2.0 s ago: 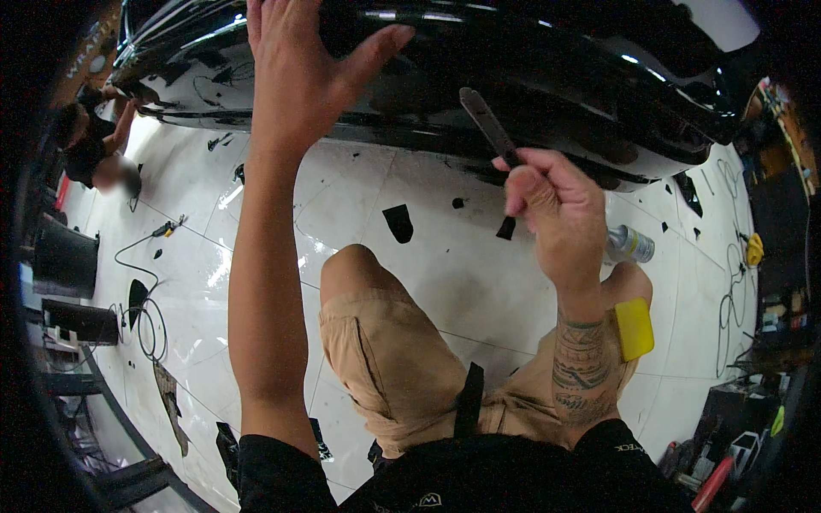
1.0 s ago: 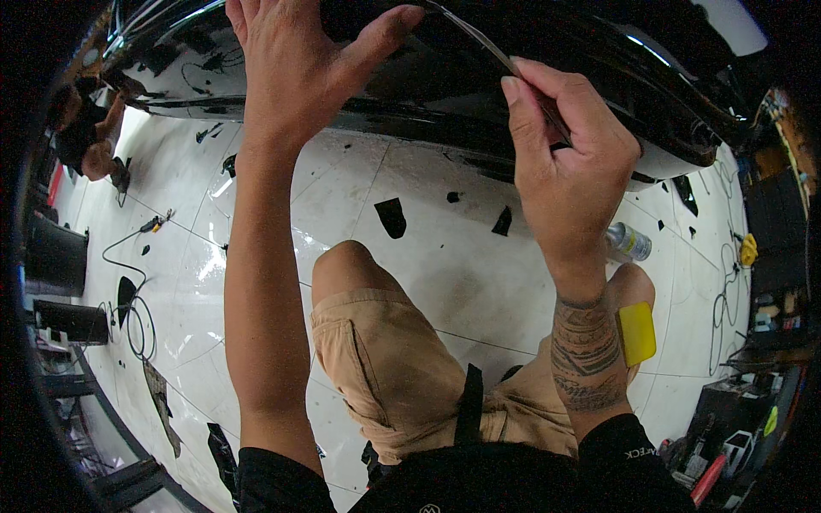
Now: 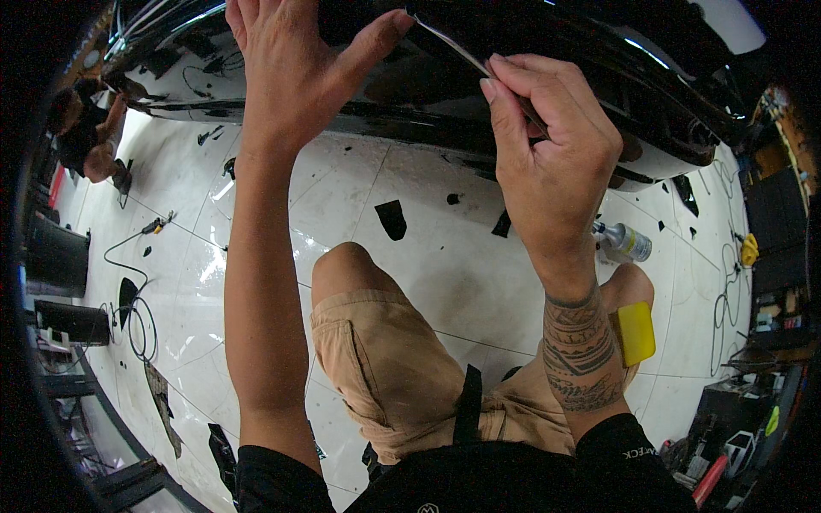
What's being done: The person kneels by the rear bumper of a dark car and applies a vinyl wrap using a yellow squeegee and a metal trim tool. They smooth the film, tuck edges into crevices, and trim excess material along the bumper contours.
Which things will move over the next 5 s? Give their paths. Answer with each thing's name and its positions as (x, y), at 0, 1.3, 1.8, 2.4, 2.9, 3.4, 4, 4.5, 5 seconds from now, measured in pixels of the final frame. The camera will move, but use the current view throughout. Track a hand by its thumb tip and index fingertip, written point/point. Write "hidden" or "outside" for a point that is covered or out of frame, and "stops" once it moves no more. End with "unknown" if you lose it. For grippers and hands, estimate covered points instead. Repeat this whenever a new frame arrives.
right hand: (490, 87)/(497, 67) (487, 83)/(492, 62) (491, 81)/(492, 61) (490, 80)/(493, 59) (487, 81)/(492, 60) (487, 81)/(488, 59) (484, 77)/(482, 54) (481, 81)/(485, 60) (479, 81)/(485, 65)

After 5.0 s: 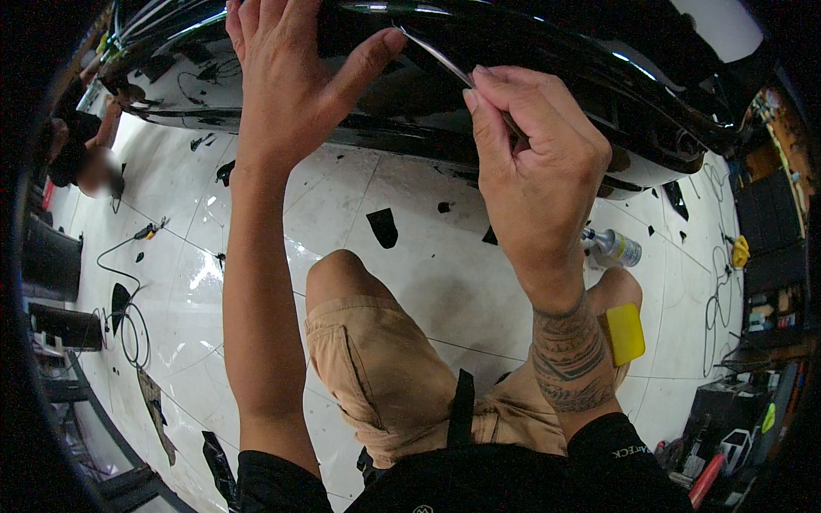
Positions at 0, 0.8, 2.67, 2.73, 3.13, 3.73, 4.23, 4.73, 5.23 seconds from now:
slim metal trim knife: (467, 80) (478, 84) (455, 113) (457, 112) (480, 87) (542, 147) (511, 99) (504, 87) (504, 81)
left hand: (393, 35)/outside (392, 36)/outside (367, 47)/outside (364, 44)/outside (367, 41)/outside (380, 45)/outside (393, 46)/outside (404, 47)/outside (397, 44)/outside
right hand: (473, 97)/(480, 81) (490, 97)/(493, 83) (464, 130)/(469, 120) (469, 126)/(474, 114) (489, 123)/(495, 119) (546, 157)/(539, 165) (452, 36)/(449, 61) (445, 27)/(458, 72) (442, 25)/(448, 63)

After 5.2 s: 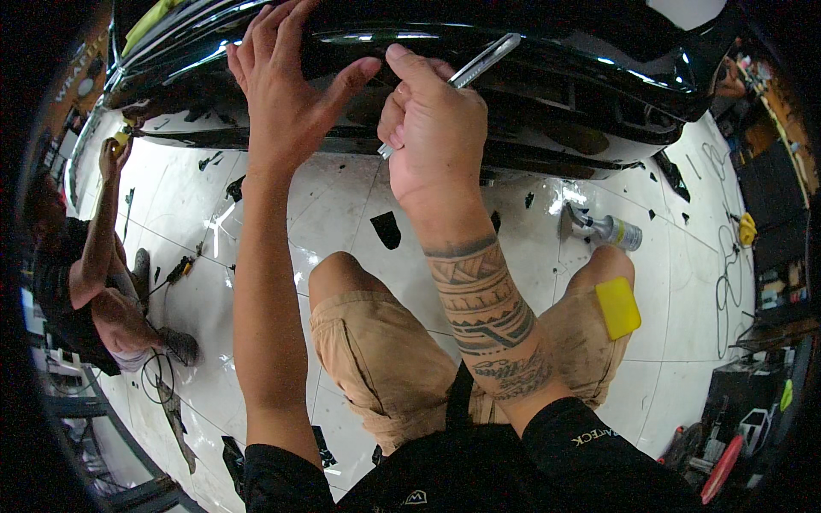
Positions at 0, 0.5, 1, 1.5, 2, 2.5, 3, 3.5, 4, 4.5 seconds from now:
slim metal trim knife: (454, 85) (444, 80) (444, 83) (446, 82) (449, 84) (444, 77) (373, 201) (448, 258) (507, 403) hidden
left hand: (368, 64)/outside (362, 61)/outside (369, 56)/outside (345, 56)/(316, 3) (342, 58)/outside (341, 52)/(302, 4) (331, 60)/outside (331, 67)/outside (328, 60)/outside (328, 48)/outside
right hand: (397, 46)/(405, 77) (383, 45)/(400, 83) (383, 45)/(408, 88) (391, 47)/(378, 65) (392, 51)/(390, 76) (380, 54)/(389, 71) (377, 166)/(373, 164) (463, 268)/(456, 250) (574, 365)/(549, 357) (633, 294)/(642, 253)

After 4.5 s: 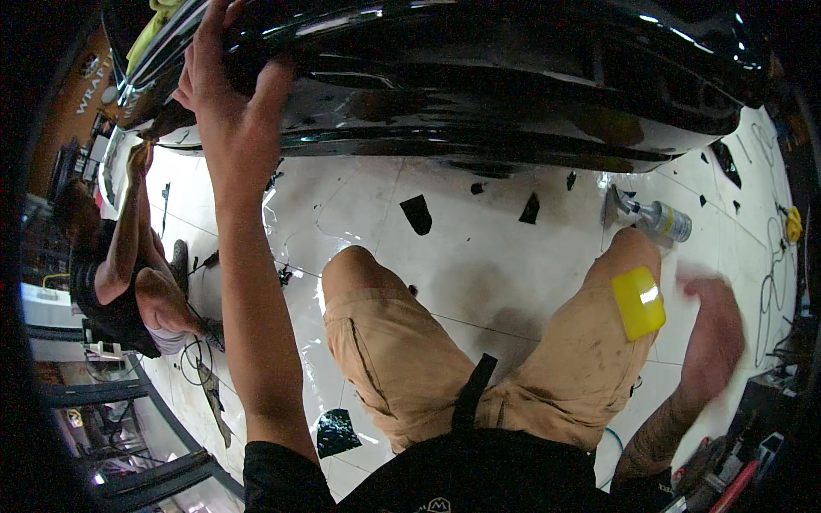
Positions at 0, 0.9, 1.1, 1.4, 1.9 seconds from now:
yellow squeegee: (638, 303) (349, 142) (320, 136) (328, 120) (326, 119)
left hand: (281, 49)/outside (307, 58)/outside (311, 62)/outside (321, 65)/outside (318, 70)/outside
right hand: (673, 320)/(690, 271) (433, 179)/(389, 121) (404, 176)/(363, 119) (393, 170)/(360, 111) (399, 175)/(360, 108)

